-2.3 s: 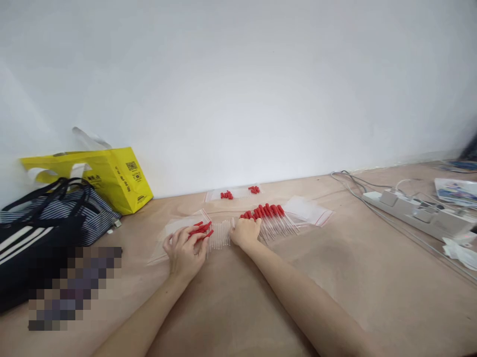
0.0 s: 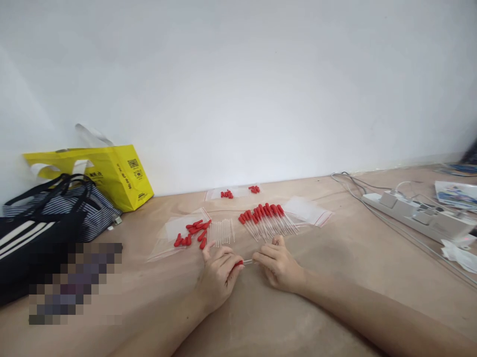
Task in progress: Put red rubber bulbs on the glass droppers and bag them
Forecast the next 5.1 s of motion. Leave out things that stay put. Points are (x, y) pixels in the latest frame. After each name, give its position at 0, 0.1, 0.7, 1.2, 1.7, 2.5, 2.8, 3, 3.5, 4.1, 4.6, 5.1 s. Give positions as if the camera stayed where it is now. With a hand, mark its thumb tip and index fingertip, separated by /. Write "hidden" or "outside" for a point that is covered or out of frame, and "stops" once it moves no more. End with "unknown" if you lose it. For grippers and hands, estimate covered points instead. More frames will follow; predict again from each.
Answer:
red rubber bulb: (238, 264) (238, 264) (236, 262) (231, 247) (238, 219) stops
clear glass dropper tube: (251, 261) (251, 261) (249, 259) (245, 252) (244, 244) (242, 231) stops
red rubber bulb: hidden hidden hidden hidden hidden hidden (240, 237) (253, 243) (266, 236) (261, 242) (258, 255) (258, 249)
clear glass dropper tube: hidden hidden hidden hidden hidden hidden hidden hidden hidden (234, 233) (238, 259) (241, 256)
left hand: (241, 262)/(244, 266) (241, 263)/(244, 267) (243, 260)/(242, 266) (234, 250)/(234, 240) (196, 234)/(191, 231) (210, 215)/(210, 219) (238, 230)/(237, 235) (251, 241)/(252, 246) (234, 225)/(232, 227) (225, 236)/(225, 238) (238, 263)/(237, 258) (237, 255)/(238, 259)
right hand: (264, 261)/(255, 264) (263, 261)/(254, 264) (256, 260)/(249, 263) (250, 256)/(247, 256) (242, 228)/(243, 230) (261, 250)/(265, 254) (252, 252)/(250, 244) (249, 251)/(243, 244) (268, 241)/(267, 239) (264, 247)/(261, 245) (257, 257)/(253, 255) (256, 253)/(255, 255)

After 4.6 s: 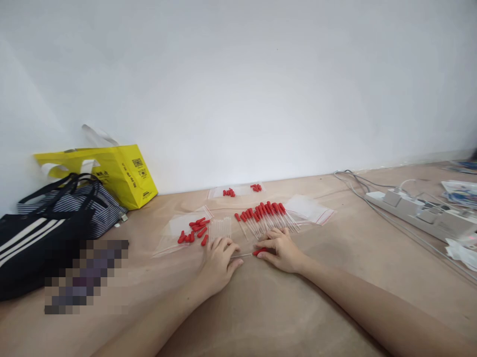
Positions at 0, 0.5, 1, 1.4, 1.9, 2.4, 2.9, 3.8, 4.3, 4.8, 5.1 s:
red rubber bulb: (259, 252) (259, 246) (256, 245) (256, 249) (257, 252) (258, 245) (259, 249) (260, 249) (260, 249) (243, 215) (241, 216)
left hand: (239, 259)/(239, 254) (239, 252)/(240, 255) (239, 249)/(245, 252) (243, 252)/(248, 257) (243, 255)/(249, 260) (243, 250)/(248, 253) (238, 252)/(243, 258) (238, 251)/(242, 256) (238, 251)/(240, 257) (239, 221)/(241, 227) (241, 223)/(241, 219)
right hand: (258, 254)/(254, 252) (258, 250)/(256, 252) (256, 249)/(250, 248) (254, 253)/(250, 254) (251, 257)/(251, 259) (252, 250)/(253, 251) (252, 254)/(253, 255) (254, 253)/(254, 254) (256, 257)/(252, 247) (269, 234)/(266, 234) (269, 234)/(267, 235)

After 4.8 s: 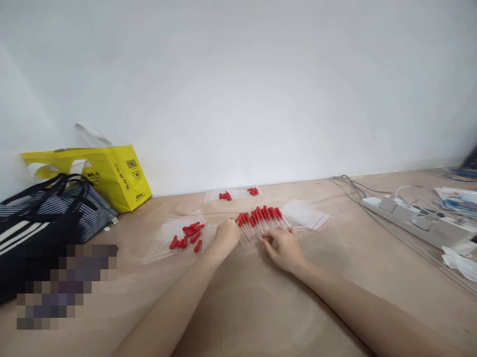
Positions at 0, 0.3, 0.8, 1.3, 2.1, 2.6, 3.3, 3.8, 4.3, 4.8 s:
red rubber bulb: hidden hidden hidden (184, 244) (214, 263) (214, 263) (231, 257) (232, 259) (234, 267) (234, 270)
clear glass dropper tube: hidden hidden hidden hidden hidden hidden (253, 255) (247, 259) (247, 265) (246, 268)
left hand: (234, 226)/(237, 233) (236, 228)/(237, 224) (235, 227)/(233, 227) (194, 242)/(190, 244) (211, 263)/(211, 264) (215, 264)/(211, 266) (230, 259)/(235, 260) (233, 260)/(237, 262) (236, 266)/(239, 271) (238, 268)/(239, 274)
right hand: (265, 241)/(262, 240) (265, 240)/(262, 241) (265, 240)/(262, 242) (238, 253)/(239, 256) (232, 236)/(234, 239) (221, 228)/(225, 229) (260, 258)/(254, 260) (254, 264)/(248, 266) (260, 265)/(252, 269) (254, 267)/(248, 272)

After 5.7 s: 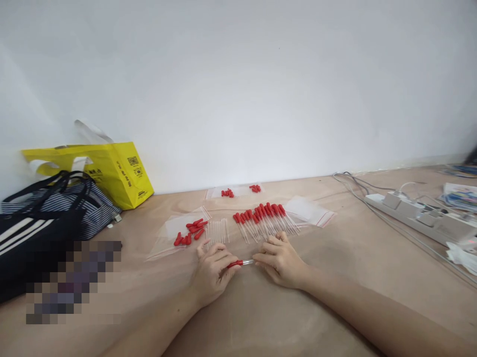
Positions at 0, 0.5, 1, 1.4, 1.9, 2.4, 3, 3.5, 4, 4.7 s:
red rubber bulb: (235, 264) (247, 217) hidden hidden hidden hidden hidden hidden hidden hidden
clear glass dropper tube: (250, 262) (253, 228) hidden hidden hidden hidden hidden hidden hidden hidden
red rubber bulb: hidden hidden hidden (188, 238) (217, 260) (233, 254) (238, 252) (239, 260) (241, 264) (239, 265)
clear glass dropper tube: hidden hidden hidden hidden hidden (264, 246) (255, 252) (252, 259) (253, 262) (252, 264)
left hand: (238, 263)/(241, 265) (194, 231)/(193, 226) (199, 234)/(196, 236) (193, 231)/(192, 232) (220, 261)/(223, 256) (235, 256)/(236, 256) (238, 254)/(243, 254) (242, 260)/(244, 264) (245, 264)/(245, 269) (240, 264)/(241, 268)
right hand: (258, 263)/(254, 263) (252, 225)/(252, 225) (243, 225)/(245, 227) (226, 229)/(232, 232) (227, 225)/(232, 228) (276, 249)/(265, 249) (267, 258)/(252, 252) (265, 261)/(252, 261) (262, 263)/(255, 267) (257, 262)/(251, 265)

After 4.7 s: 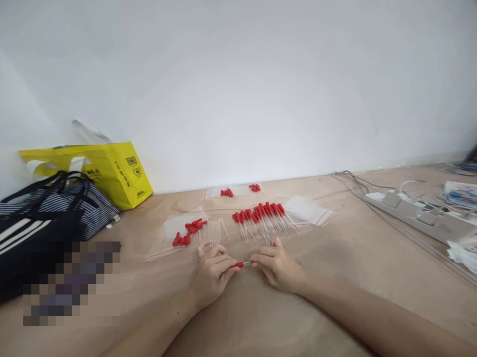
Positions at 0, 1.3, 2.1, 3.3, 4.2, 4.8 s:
red rubber bulb: (237, 265) (233, 264) (242, 216) hidden hidden hidden
clear glass dropper tube: (250, 264) (249, 263) (249, 228) hidden hidden hidden
left hand: (238, 264)/(239, 268) (235, 264)/(237, 269) (212, 239)/(208, 226) (195, 219)/(193, 224) (236, 263)/(240, 263) (232, 257)/(237, 258)
right hand: (256, 262)/(250, 265) (255, 266)/(249, 266) (251, 230)/(249, 226) (226, 226)/(229, 228) (267, 255)/(270, 251) (261, 251)/(259, 253)

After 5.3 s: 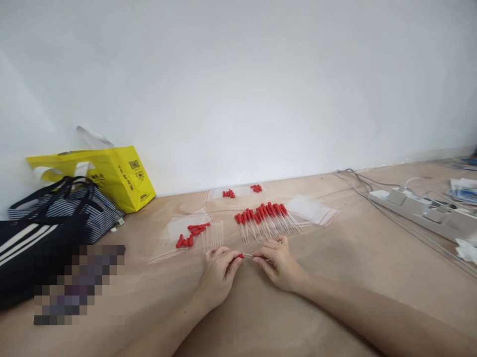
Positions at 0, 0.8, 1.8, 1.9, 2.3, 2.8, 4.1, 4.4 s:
red rubber bulb: (239, 256) (243, 269) (237, 226) (232, 222) stops
clear glass dropper tube: (253, 256) (253, 268) (248, 237) (242, 233) hidden hidden (237, 234) (237, 234)
red rubber bulb: hidden hidden hidden hidden hidden (202, 224) (241, 249) (240, 251)
left hand: (239, 259)/(244, 262) (245, 269)/(247, 276) (208, 238)/(206, 228) (195, 234)/(194, 228) (194, 232)/(194, 229) (201, 223)/(201, 225) (239, 252)/(246, 251) (241, 252)/(245, 255)
right hand: (257, 258)/(252, 262) (258, 266)/(253, 272) (255, 245)/(251, 245) (248, 241)/(245, 238) (236, 238)/(235, 237) (221, 232)/(227, 231) (267, 253)/(261, 256) (263, 255)/(256, 257)

